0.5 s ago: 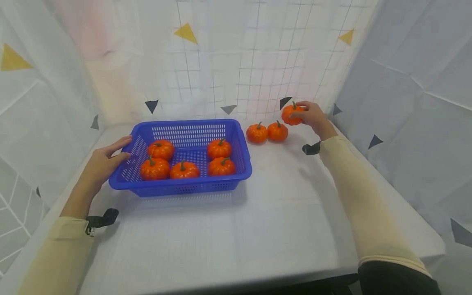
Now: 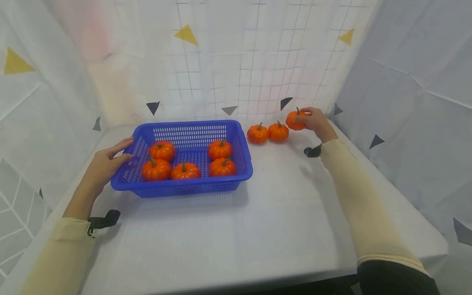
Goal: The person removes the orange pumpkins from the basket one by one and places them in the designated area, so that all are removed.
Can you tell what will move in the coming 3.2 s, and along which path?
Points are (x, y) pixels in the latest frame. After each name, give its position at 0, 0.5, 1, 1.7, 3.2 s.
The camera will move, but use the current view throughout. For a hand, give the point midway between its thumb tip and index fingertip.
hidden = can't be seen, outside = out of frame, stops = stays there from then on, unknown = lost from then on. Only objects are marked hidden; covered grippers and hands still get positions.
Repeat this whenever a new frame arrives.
small orange pumpkin: (296, 120) (298, 125) (299, 128) (299, 132) (299, 132)
right hand: (302, 115) (305, 120) (306, 124) (306, 128) (302, 104)

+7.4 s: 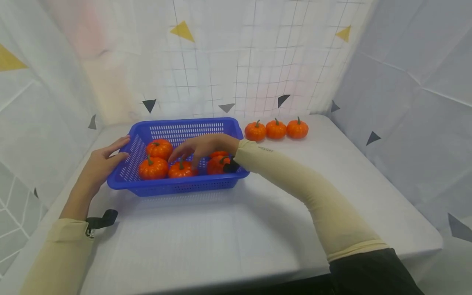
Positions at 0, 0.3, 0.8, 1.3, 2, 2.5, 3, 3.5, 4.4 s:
small orange pumpkin: (182, 170) (182, 170) (182, 171) (183, 168) (182, 163) (183, 157) (184, 152) (189, 144) (207, 131)
right hand: (186, 167) (188, 169) (187, 170) (187, 168) (186, 161) (187, 155) (188, 148) (193, 142) (212, 128)

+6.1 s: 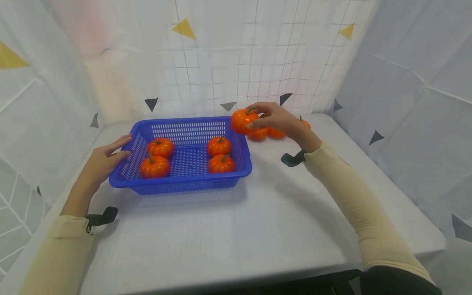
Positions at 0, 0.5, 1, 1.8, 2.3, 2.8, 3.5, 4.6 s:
small orange pumpkin: (244, 122) (255, 124) (260, 129) (261, 139) (260, 143) stops
right hand: (251, 119) (261, 121) (267, 127) (268, 137) (266, 140) (265, 142) (265, 142) (258, 124)

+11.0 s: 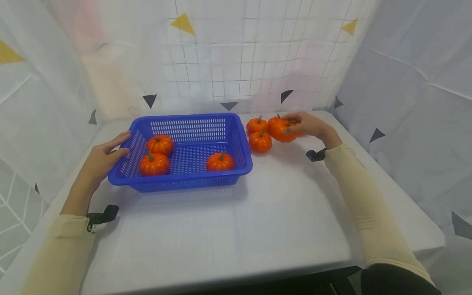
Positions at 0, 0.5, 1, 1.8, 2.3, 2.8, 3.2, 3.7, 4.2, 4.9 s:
small orange pumpkin: (285, 130) (286, 136) (285, 138) (285, 142) stops
right hand: (286, 127) (288, 131) (287, 134) (287, 138) (288, 137) (284, 126) (273, 123) (256, 127) (244, 134) (227, 148)

